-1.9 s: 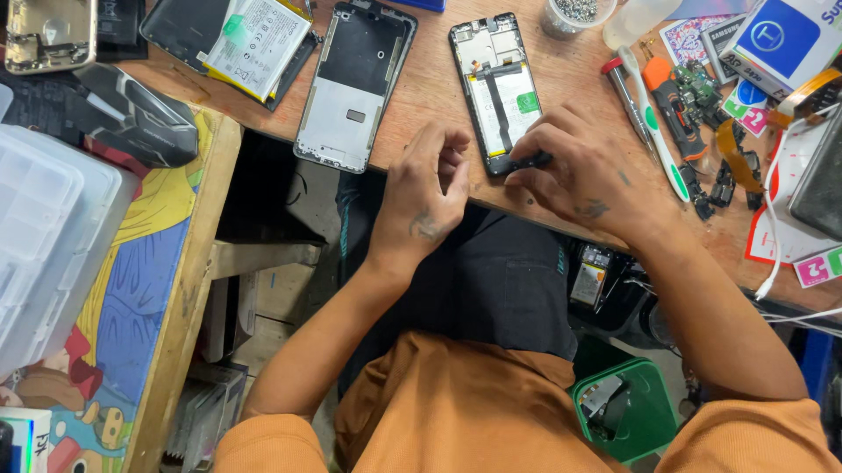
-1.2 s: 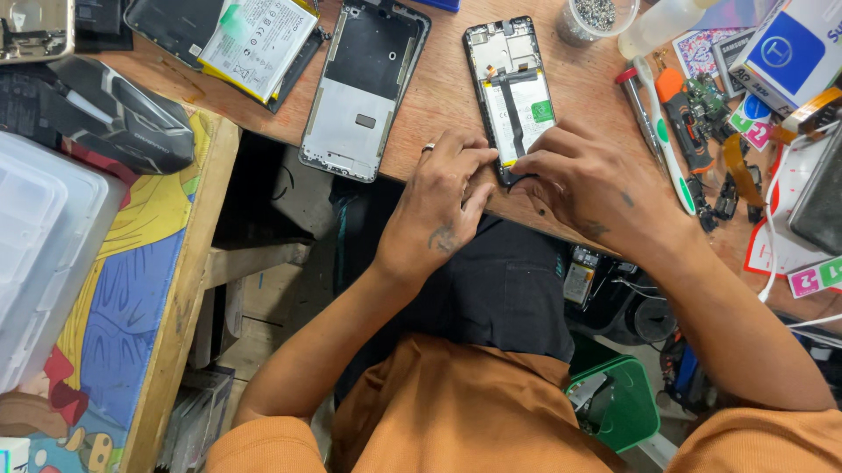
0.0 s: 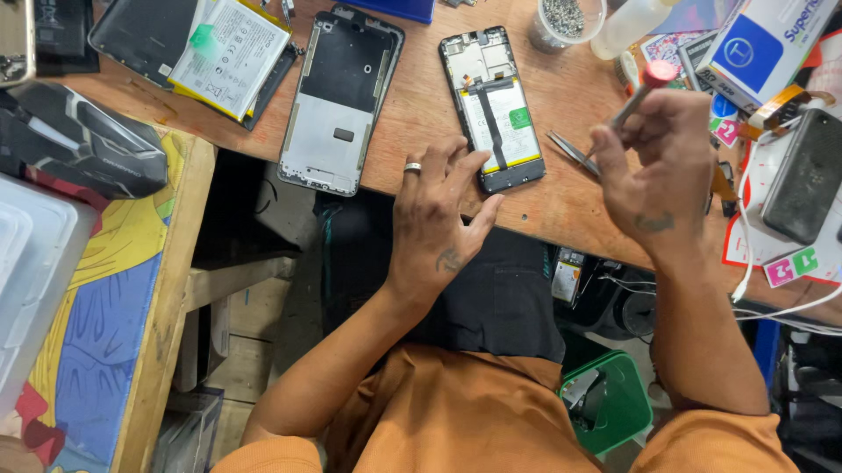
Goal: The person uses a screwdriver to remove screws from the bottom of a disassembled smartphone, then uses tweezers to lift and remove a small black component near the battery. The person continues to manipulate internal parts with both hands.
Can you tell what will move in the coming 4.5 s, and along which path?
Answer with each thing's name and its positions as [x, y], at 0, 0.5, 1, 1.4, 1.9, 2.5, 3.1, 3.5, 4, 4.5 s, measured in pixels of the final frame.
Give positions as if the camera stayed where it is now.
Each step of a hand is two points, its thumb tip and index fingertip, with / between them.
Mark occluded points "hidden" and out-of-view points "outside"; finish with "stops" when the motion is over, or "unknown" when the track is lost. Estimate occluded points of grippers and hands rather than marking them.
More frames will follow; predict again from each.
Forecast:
red-capped precision screwdriver: [631, 108] [534, 158] [525, 159] [554, 140] [551, 163] [558, 157] [540, 158] [544, 159] [533, 159] [565, 172]
left hand: [495, 202]/[483, 153] [492, 202]/[483, 156] [491, 201]/[481, 155] [488, 201]/[478, 155] [490, 202]/[482, 163] [489, 204]/[470, 156] [474, 199]/[456, 139] [471, 172]/[449, 131] [468, 162]/[442, 125] [544, 154]/[480, 97]
right hand: [595, 132]/[637, 107] [514, 172]/[571, 112] [515, 182]/[556, 118] [546, 159]/[601, 99] [535, 180]/[576, 128] [545, 165]/[599, 108] [484, 195]/[534, 145] [497, 186]/[532, 152] [486, 192]/[538, 139] [547, 196]/[545, 165]

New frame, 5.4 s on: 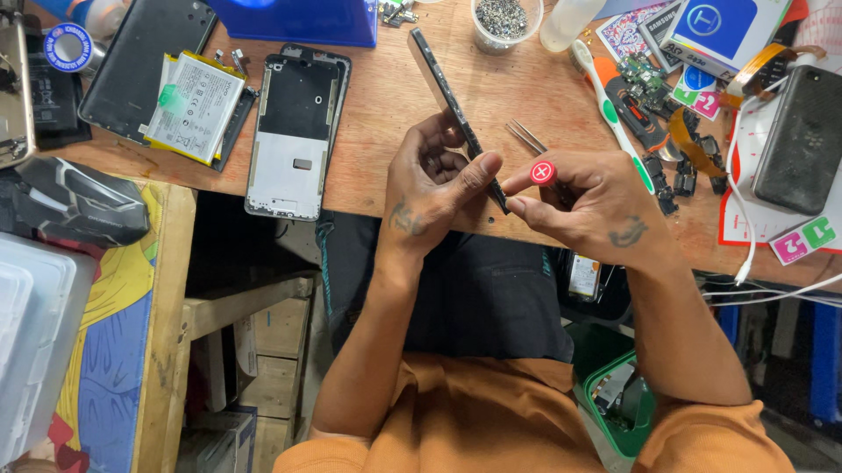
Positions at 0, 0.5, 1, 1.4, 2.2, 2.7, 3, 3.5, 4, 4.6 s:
opened smartphone with white battery: [458, 118] [444, 123] [433, 125] [438, 78] [417, 81] [368, 84] [365, 86] [358, 93] [345, 92] [366, 86]
red-capped precision screwdriver: [551, 183] [536, 207] [559, 145] [556, 143] [594, 141] [595, 167] stops
black ribbon flex cable: hidden hidden hidden hidden hidden [378, 106] [378, 105] [372, 110] [358, 109] [379, 109]
left hand: [493, 159]/[456, 117] [492, 154]/[443, 121] [479, 155]/[436, 114] [495, 132]/[428, 89] [434, 117]/[425, 78] [352, 113]/[394, 71] [352, 112]/[391, 71] [344, 114]/[385, 71] [326, 122]/[360, 68] [354, 109]/[395, 76]
right hand: [514, 204]/[511, 191] [513, 208]/[511, 179] [551, 157]/[548, 145] [538, 144]/[546, 125] [588, 148]/[591, 128] [537, 152]/[542, 145] [510, 159]/[517, 157] [459, 158]/[470, 154] [420, 179]/[423, 162] [520, 9]/[522, 17]

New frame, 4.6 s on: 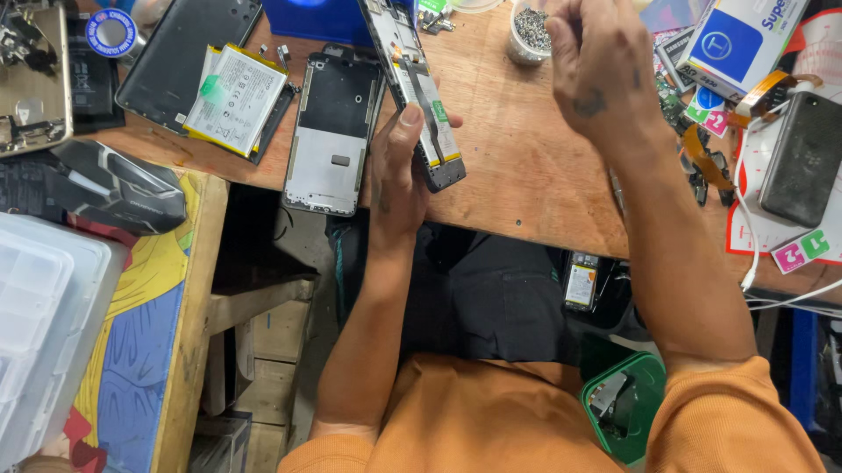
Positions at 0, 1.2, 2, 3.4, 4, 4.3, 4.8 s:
opened smartphone with white battery: [413, 89] [413, 101] [431, 112] [435, 104] stops
metal tweezers: [627, 131] [627, 131] [627, 131] [617, 193] [618, 192] [587, 228] [615, 201]
small black speaker cover: [446, 175] [442, 187] [472, 190] hidden hidden hidden hidden
left hand: [406, 110]/[437, 83] [406, 120]/[450, 93] [463, 132]/[453, 104] [500, 114]/[431, 109] stops
right hand: [560, 27]/[561, 35] [549, 55]/[546, 60] [619, 152]/[636, 154] [545, 190]/[570, 180] [546, 184]/[560, 185] [526, 197]/[540, 208] [540, 196]/[556, 194]

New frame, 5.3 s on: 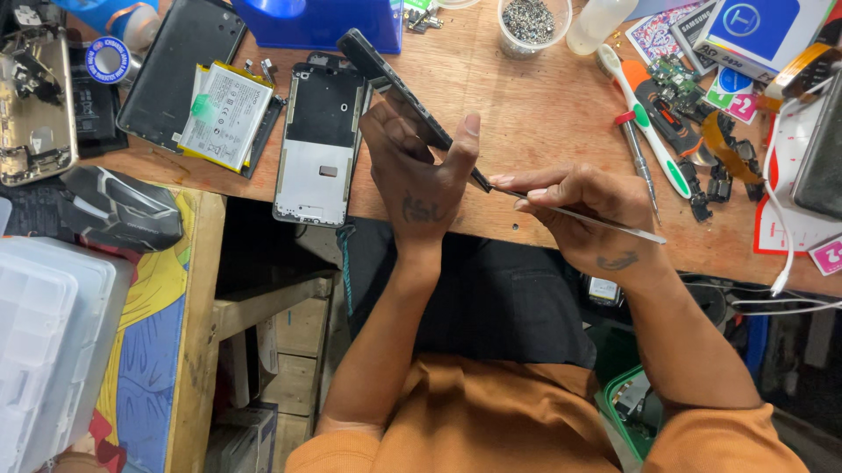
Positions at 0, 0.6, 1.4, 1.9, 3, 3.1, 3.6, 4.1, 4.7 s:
opened smartphone with white battery: [413, 109] [414, 113] [406, 122] [399, 129] [405, 135] [405, 136] [409, 145] [405, 145] [414, 146]
metal tweezers: [579, 215] [551, 266] [590, 166] [585, 124] stops
small black speaker cover: hidden hidden hidden [473, 181] [480, 184] [481, 180] [486, 173] [495, 173] [499, 177]
black ribbon flex cable: hidden hidden hidden [418, 147] [419, 154] [418, 154] [421, 164] stops
left hand: [476, 119]/[416, 123] [481, 121]/[407, 116] [454, 137]/[399, 99] [428, 147]/[413, 88] [436, 161]/[421, 86] [435, 160]/[416, 86] [440, 164]/[411, 91] [436, 164]/[412, 89] [444, 167]/[427, 93]
right hand: [530, 204]/[540, 201] [515, 213]/[515, 215] [569, 132]/[568, 124] [505, 193]/[513, 142] [474, 211]/[507, 154] [477, 209]/[505, 160] [483, 212]/[502, 178] [489, 215]/[504, 185] [484, 209]/[520, 162]

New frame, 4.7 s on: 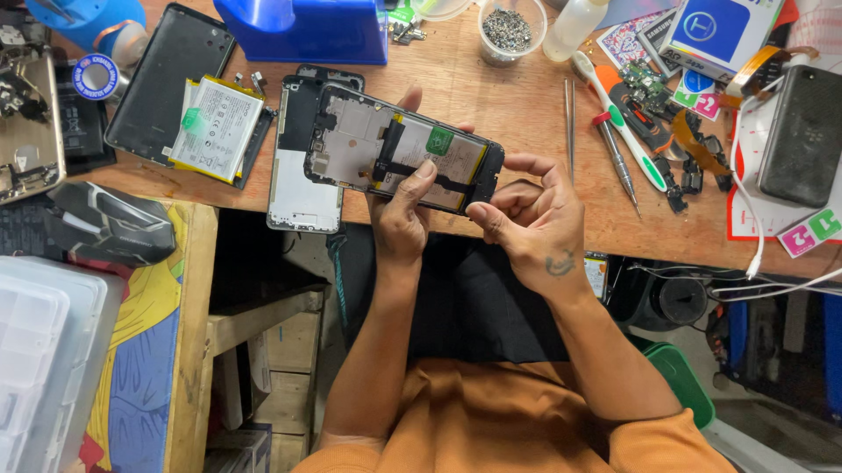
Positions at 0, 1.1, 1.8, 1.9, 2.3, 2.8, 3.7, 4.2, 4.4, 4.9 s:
opened smartphone with white battery: [403, 150] [400, 154] [411, 149] [407, 150] [401, 152] [404, 150] [419, 151] stops
small black speaker cover: [487, 177] [506, 176] [559, 133] [562, 135] [549, 140] [514, 133] [524, 160] stops
black ribbon flex cable: [410, 171] [416, 176] [425, 171] [419, 171] [412, 170] [421, 174] [431, 175] [435, 179] [435, 178] [435, 167]
left hand: [433, 170]/[413, 98] [434, 172]/[415, 99] [439, 169]/[426, 94] [434, 168]/[423, 94] [424, 165]/[418, 97] [422, 164]/[420, 96] [427, 157]/[441, 109] [428, 135]/[448, 109] [418, 131]/[447, 110] [402, 124]/[441, 114]
right hand: [474, 210]/[507, 163] [524, 204]/[509, 149] [559, 126]/[553, 128] [567, 126]/[564, 125] [553, 133]/[570, 111] [530, 144]/[526, 133] [517, 191]/[524, 169] [466, 226]/[472, 219] stops

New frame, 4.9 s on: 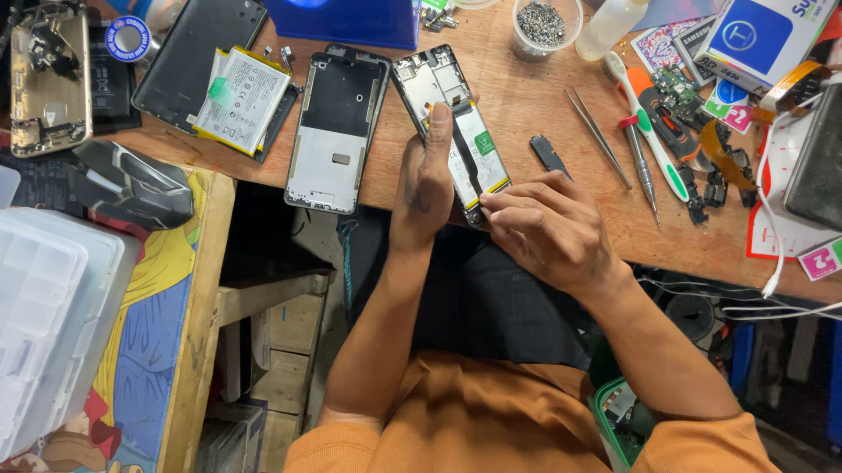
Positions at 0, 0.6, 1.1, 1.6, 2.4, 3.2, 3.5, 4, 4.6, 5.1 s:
black ribbon flex cable: [464, 155] [502, 145] [591, 105] [654, 144] hidden hidden hidden hidden hidden hidden
left hand: [435, 109]/[472, 104] [423, 108]/[474, 101] [463, 147]/[479, 105] [469, 152]/[482, 104] [469, 147]/[483, 109] [469, 149]/[486, 111] [472, 150]/[478, 114] [472, 148]/[473, 149] [469, 153]/[482, 114] [474, 157]/[488, 152]
right hand: [486, 218]/[499, 213] [544, 168]/[579, 155] [641, 143]/[677, 137] [714, 182]/[748, 169] [706, 166]/[721, 171] [506, 212]/[516, 198] [502, 211]/[515, 196] [506, 209]/[514, 215] [505, 237]/[518, 204] [498, 235]/[512, 213]

